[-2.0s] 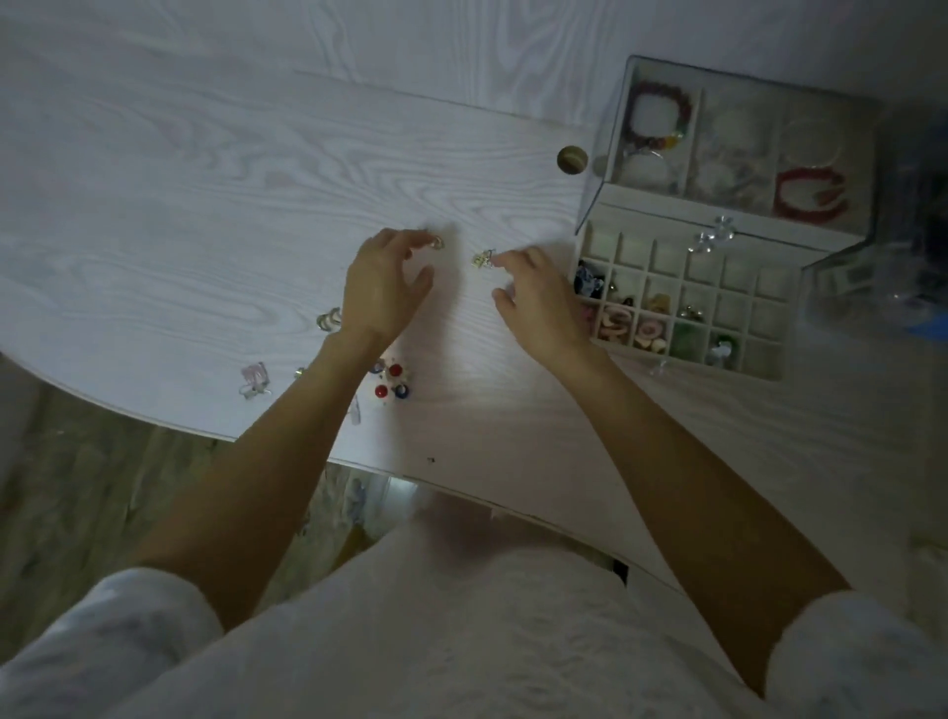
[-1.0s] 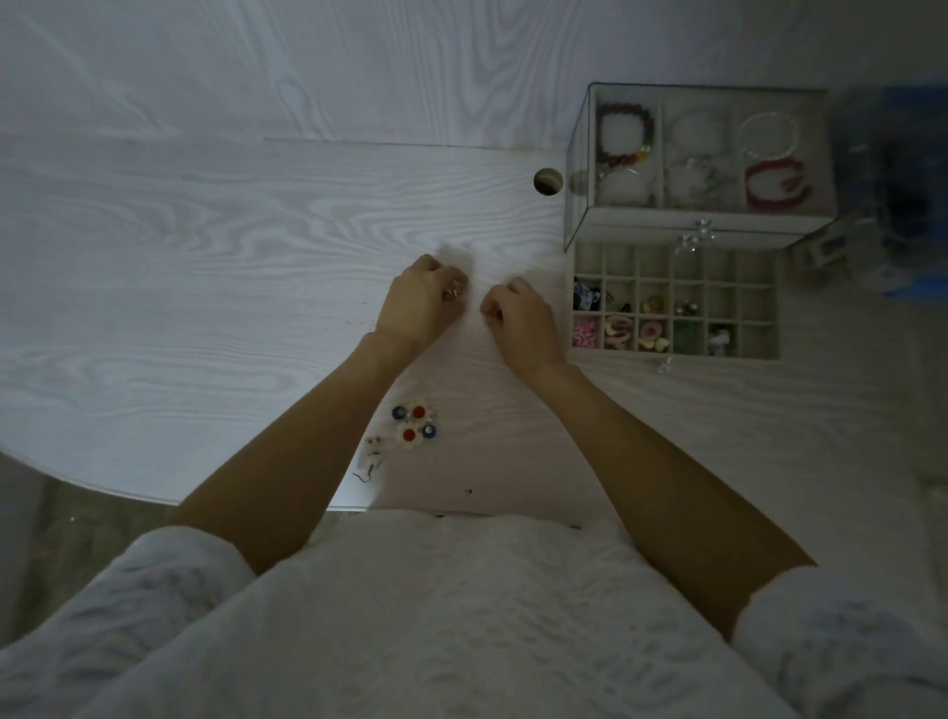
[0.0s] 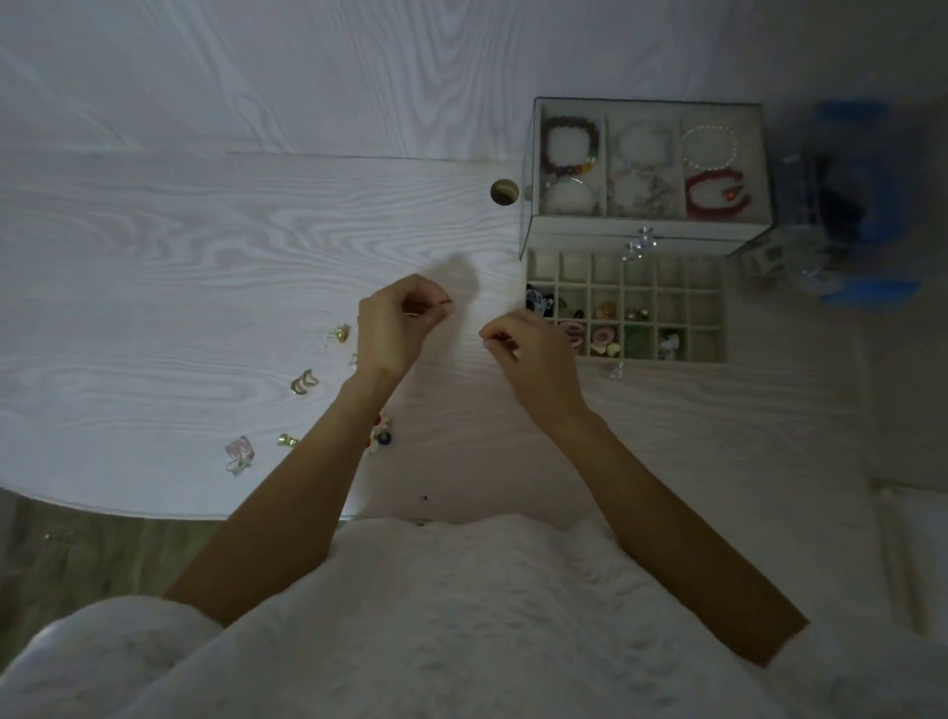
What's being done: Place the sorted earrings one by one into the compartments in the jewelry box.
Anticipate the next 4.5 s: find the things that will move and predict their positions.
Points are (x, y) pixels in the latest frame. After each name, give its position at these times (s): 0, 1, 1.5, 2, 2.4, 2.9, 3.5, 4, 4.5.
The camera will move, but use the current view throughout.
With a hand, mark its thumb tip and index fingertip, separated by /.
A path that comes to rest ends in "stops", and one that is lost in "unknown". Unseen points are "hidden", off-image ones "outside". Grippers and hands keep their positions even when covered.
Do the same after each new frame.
small gold earring: (447, 304) (599, 310) (669, 312) stops
gold cluster earring: (483, 340) hidden hidden (697, 309) stops
white flower earring with red and blue stones: (381, 437) (381, 437) (381, 437) (381, 437) (381, 437) (366, 413) (535, 366) (674, 333) (697, 338)
white flower earring with red and blue stones: (367, 419) (367, 419) (367, 419) (367, 419) (367, 419) (397, 406) (651, 375) (705, 343) hidden
left hand: (451, 307)/(445, 304) (676, 308)/(675, 305) (656, 324)/(655, 326) (537, 334)/(549, 320) (373, 447)/(341, 419) (377, 418)/(360, 399) (545, 376)/(548, 355) (678, 343)/(677, 317) (703, 348)/(708, 321)
right hand: (491, 336)/(483, 336) (734, 318)/(724, 314) (705, 317)/(691, 310) (599, 349)/(583, 321) (409, 430)/(382, 404) (405, 411)/(385, 385) (636, 379)/(648, 356) (693, 349)/(707, 316) (718, 359)/(709, 354)

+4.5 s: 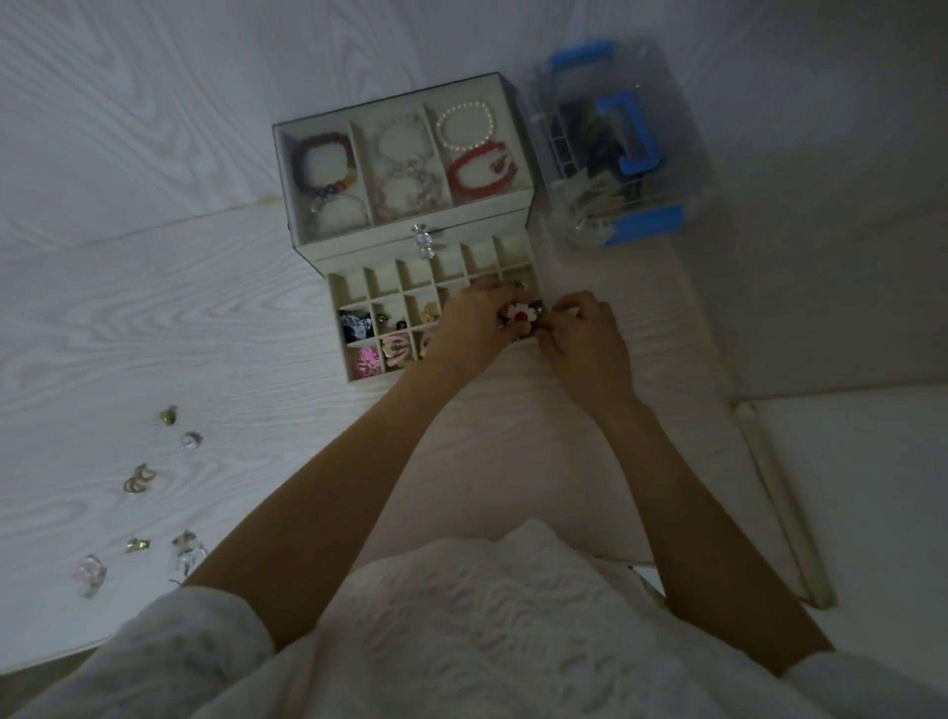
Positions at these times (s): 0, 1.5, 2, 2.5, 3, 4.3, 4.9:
silver hook earring: (182, 553) (182, 553) (182, 553) (182, 540) (227, 499) hidden hidden
silver hook earring: (195, 549) (195, 549) (195, 549) (218, 513) (236, 493) hidden (350, 287)
left hand: (526, 322)/(526, 294) (277, 436)/(283, 414) (169, 575)/(148, 548) (183, 545)/(173, 530) (215, 508)/(212, 504) (338, 304)/(341, 291) (293, 331)/(294, 320)
right hand: (546, 329)/(541, 326) (370, 399)/(352, 404) (184, 568)/(172, 534) (221, 503)/(215, 498) (223, 500)/(252, 492) (352, 284)/(353, 273) (333, 319)/(328, 318)

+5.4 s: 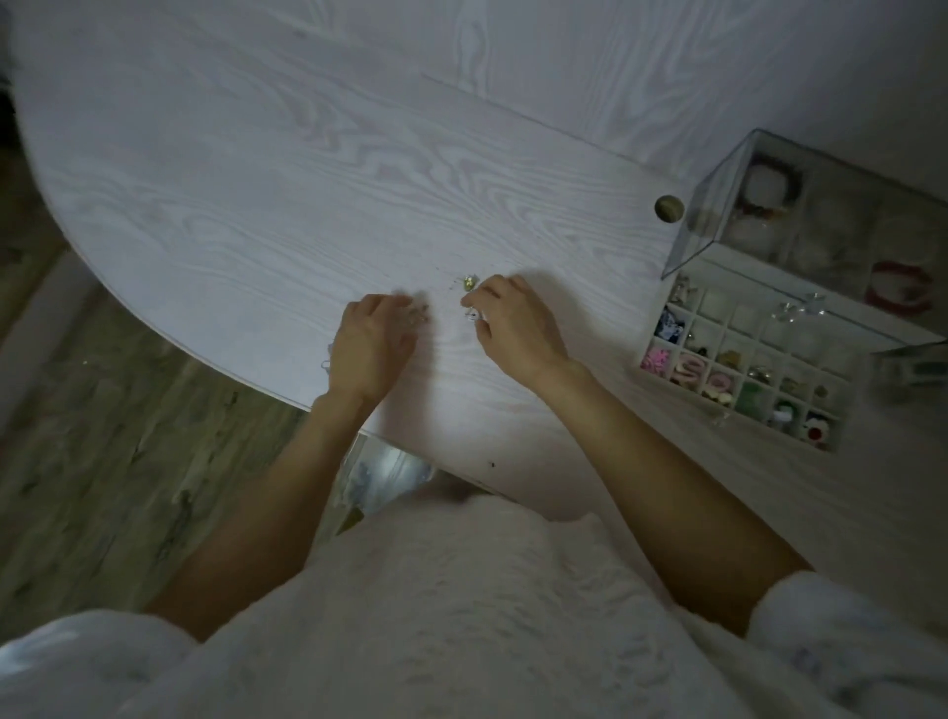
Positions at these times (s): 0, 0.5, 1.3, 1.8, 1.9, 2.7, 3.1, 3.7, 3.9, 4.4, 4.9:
gold hoop earring: (413, 316) (412, 317) (717, 309) (710, 306) stops
gold hoop earring: (419, 311) (434, 315) (726, 313) (724, 311) stops
gold ball stud earrings: (386, 360) (386, 360) (386, 360) (386, 360) (386, 360) (386, 361) (387, 362) (411, 356) (476, 349) (673, 328) hidden
silver stud earring: (472, 313) (472, 313) (472, 313) (472, 313) (472, 313) (472, 313) (470, 323) (488, 350) (513, 372) (747, 364) (805, 354)
left hand: (407, 336)/(403, 305) (409, 318)/(413, 316) (707, 317)/(722, 299) (685, 322)/(692, 307) (693, 320)/(690, 319) (394, 363)/(396, 348) (378, 370)/(385, 350) (400, 351)/(408, 350) (411, 347)/(413, 343) (670, 329)/(668, 325) (741, 326)/(741, 328)
right hand: (484, 315)/(467, 296) (435, 308)/(435, 304) (727, 322)/(733, 309) (734, 310)/(726, 294) (731, 317)/(723, 298) (487, 336)/(480, 308) (474, 323)/(470, 319) (490, 350)/(487, 349) (512, 373)/(513, 369) (746, 365)/(749, 359) (807, 352)/(810, 348)

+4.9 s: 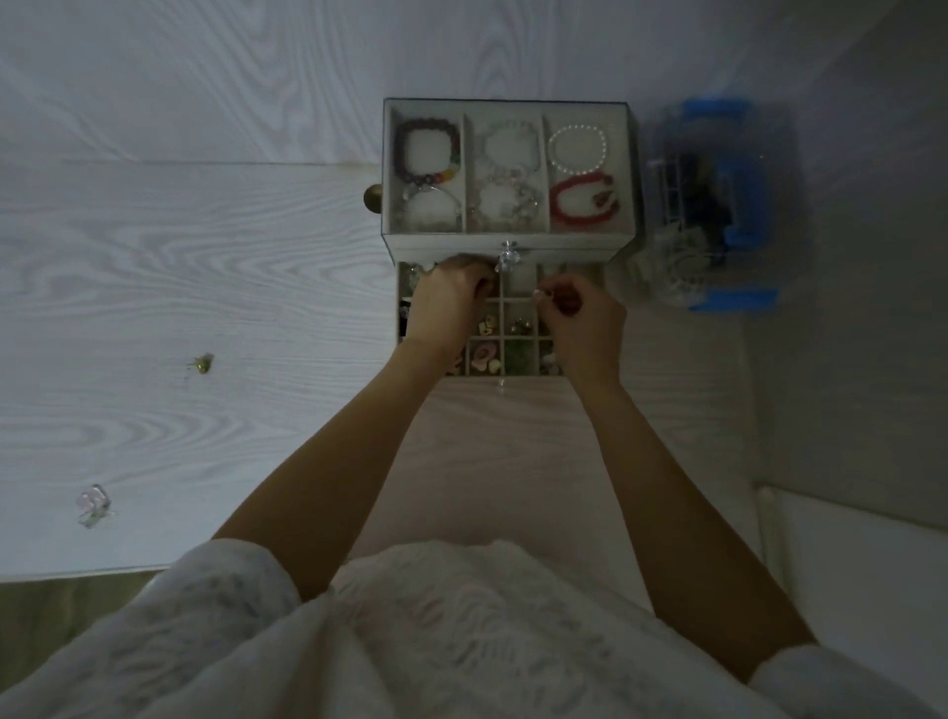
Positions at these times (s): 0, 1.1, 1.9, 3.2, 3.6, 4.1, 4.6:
silver stud earring: (539, 295) (518, 282) stops
gold heart earring: (203, 363) (203, 363) (213, 373) (436, 382) (555, 286) hidden hidden
pink dangling earrings: (93, 504) (93, 504) (84, 517) (316, 405) (350, 368) (362, 342) hidden
left hand: (480, 290)/(485, 290) (341, 359)/(352, 344) (109, 507)/(81, 479) (309, 412)/(313, 398) (347, 378)/(350, 368) (364, 346)/(366, 333) (558, 299)/(561, 287)
right hand: (539, 293)/(541, 288) (415, 361)/(397, 358) (214, 378)/(206, 375) (437, 387)/(436, 380) (562, 291)/(562, 283) (558, 290)/(553, 285) (581, 361)/(586, 338)

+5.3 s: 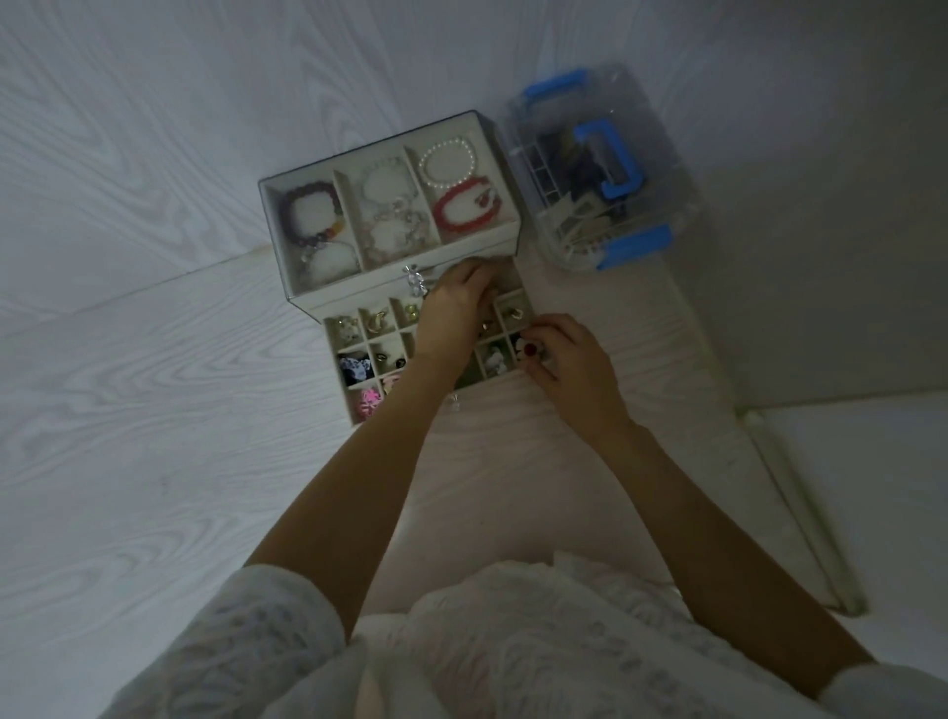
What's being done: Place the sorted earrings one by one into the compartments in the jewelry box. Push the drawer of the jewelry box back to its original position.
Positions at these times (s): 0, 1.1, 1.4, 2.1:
jewelry box drawer with compartments: (436, 340) (437, 338) (428, 311) (417, 293)
left hand: (491, 290)/(495, 270) (395, 424)/(330, 374) (372, 392)/(342, 361) (334, 316)/(316, 313)
right hand: (527, 359)/(525, 338) (526, 371)/(545, 327) (508, 337)/(532, 299) (476, 316)/(510, 261)

